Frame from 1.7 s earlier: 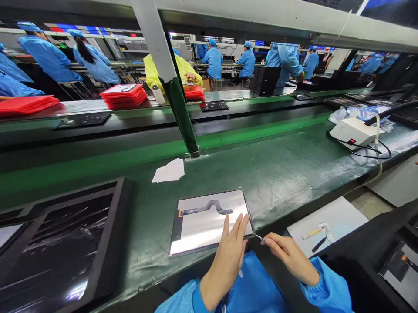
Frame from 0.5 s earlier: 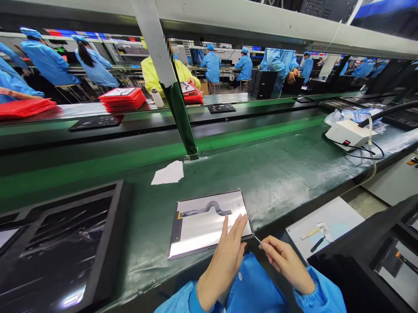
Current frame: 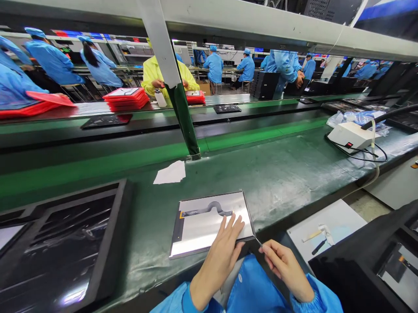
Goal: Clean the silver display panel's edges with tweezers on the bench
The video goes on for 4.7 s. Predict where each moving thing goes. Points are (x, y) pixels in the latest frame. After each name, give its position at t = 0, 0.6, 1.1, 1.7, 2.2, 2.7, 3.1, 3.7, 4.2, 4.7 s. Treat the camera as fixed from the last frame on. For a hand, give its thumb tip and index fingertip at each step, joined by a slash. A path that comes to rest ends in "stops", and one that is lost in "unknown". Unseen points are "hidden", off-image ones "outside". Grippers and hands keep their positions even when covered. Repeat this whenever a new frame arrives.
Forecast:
metal tweezers: (261, 245) (262, 244) (264, 244) (268, 243) (272, 242) (279, 240) (284, 238) (289, 235) (294, 233) (300, 230)
right hand: (263, 243)/(258, 255) (265, 242)/(259, 253) (266, 240)/(260, 252) (270, 240)/(264, 250) (275, 239)/(267, 249) (281, 237)/(273, 246) (285, 235)/(278, 243) (291, 232)/(285, 239) (296, 231)/(291, 238) (301, 228)/(295, 233)

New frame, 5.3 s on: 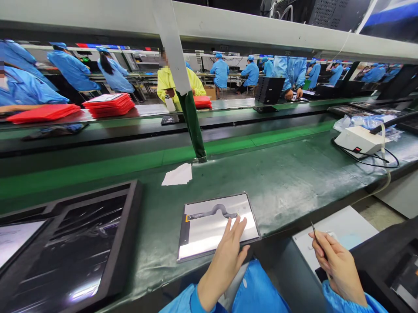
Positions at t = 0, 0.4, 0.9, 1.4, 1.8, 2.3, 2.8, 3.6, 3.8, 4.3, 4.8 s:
metal tweezers: (315, 233) (320, 233) (325, 231) (331, 231) (274, 240) (260, 244) (254, 248) stops
left hand: (241, 244)/(245, 220) (240, 244)/(245, 219) (240, 245)/(245, 220) (240, 244)/(245, 220) (249, 241)/(254, 235) (240, 233)/(244, 241) (246, 226)/(249, 232) (238, 229)/(244, 236) (239, 242)/(245, 250) (239, 229)/(246, 221) (236, 248)/(240, 230)
right hand: (315, 232)/(308, 236) (320, 231)/(315, 236) (326, 228)/(318, 230) (332, 226)/(322, 228) (276, 240)/(273, 254) (259, 242)/(262, 252) (256, 246)/(257, 257) (255, 245)/(252, 254) (255, 244)/(252, 254) (256, 246)/(251, 259) (255, 246)/(251, 258)

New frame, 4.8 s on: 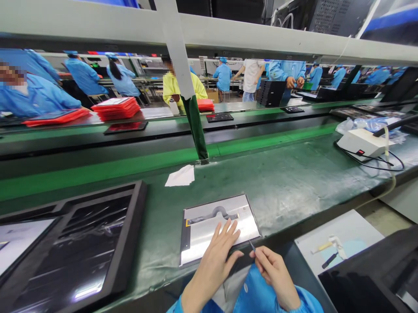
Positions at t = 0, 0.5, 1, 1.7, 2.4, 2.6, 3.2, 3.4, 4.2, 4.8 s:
metal tweezers: (254, 250) (255, 249) (260, 247) (270, 245) (284, 239) (288, 239) (301, 234) (303, 232) (316, 229) (326, 226)
left hand: (238, 249)/(241, 231) (239, 250)/(242, 231) (232, 252)/(235, 221) stops
right hand: (256, 248)/(252, 261) (258, 246)/(251, 259) (263, 245)/(256, 256) (272, 242)/(265, 252) (285, 236)/(279, 245) (288, 235)/(281, 243) (300, 230)/(294, 238) (304, 228)/(296, 234) (316, 224)/(307, 227) (324, 221)/(316, 225)

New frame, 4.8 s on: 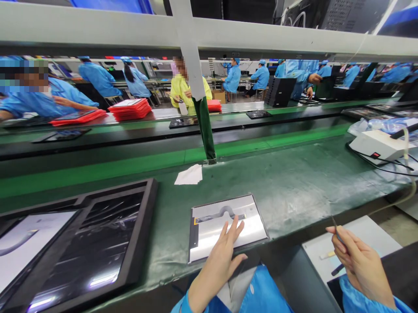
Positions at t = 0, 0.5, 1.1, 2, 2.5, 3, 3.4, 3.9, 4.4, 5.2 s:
metal tweezers: (338, 231) (345, 230) (354, 229) (303, 230) (261, 242) (250, 252) (244, 257) (246, 259) (245, 254) (251, 251)
left hand: (237, 254)/(240, 221) (237, 254)/(241, 221) (238, 254)/(241, 221) (238, 249)/(245, 255) (237, 248)/(244, 226) (236, 246)/(239, 249) (237, 240)/(238, 245) (238, 246)/(244, 252) (232, 239)/(236, 243) (231, 256)/(238, 238)
right hand: (336, 226)/(327, 229) (343, 225)/(333, 225) (350, 221)/(342, 223) (302, 224)/(294, 230) (260, 244)/(262, 253) (252, 251)/(251, 263) (244, 260)/(249, 271) (248, 259)/(245, 268) (247, 255)/(244, 266) (253, 251)/(248, 264)

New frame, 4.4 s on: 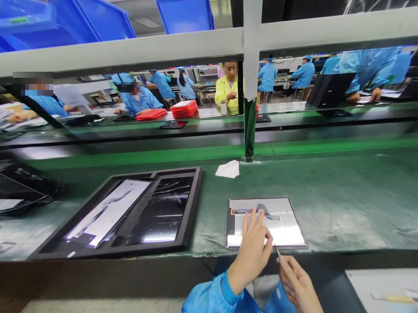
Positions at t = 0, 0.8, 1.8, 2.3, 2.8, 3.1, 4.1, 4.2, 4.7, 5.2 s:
metal tweezers: (279, 255) (285, 254) (298, 254) (307, 255) (329, 251) (329, 252) (315, 255) (317, 255) (334, 259) (324, 242)
left hand: (266, 236)/(270, 241) (265, 251)/(273, 236) (265, 251)/(272, 237) (265, 252)/(273, 236) (265, 252)/(272, 237) (265, 252)/(271, 237) (280, 219)/(278, 226) (277, 219)/(275, 226) (262, 207)/(260, 214) (277, 225)/(280, 208)
right hand: (282, 256)/(276, 266) (289, 254)/(280, 265) (302, 254)/(290, 264) (311, 254)/(298, 262) (332, 251)/(319, 259) (330, 251)/(320, 256) (316, 254)/(311, 256) (321, 254)/(317, 259) (336, 261)/(330, 264) (325, 243)/(320, 245)

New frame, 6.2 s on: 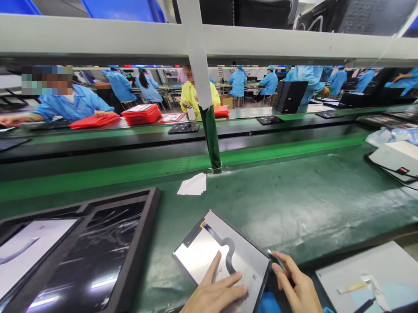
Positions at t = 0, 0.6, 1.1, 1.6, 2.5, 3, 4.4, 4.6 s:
silver display panel with flex cable: (223, 263) (224, 266) (226, 264) (228, 266) (225, 258) (228, 251) (230, 247) (230, 247)
metal tweezers: (278, 260) (275, 278) (272, 296) (256, 295) (267, 308) (282, 289) (271, 306) (271, 304)
left hand: (238, 309)/(248, 289) (215, 266)/(209, 237) (221, 255)/(229, 227) (223, 256)/(228, 229) (211, 299)/(223, 275) (233, 311)/(242, 288) (240, 306)/(246, 285) (239, 306)/(245, 285)

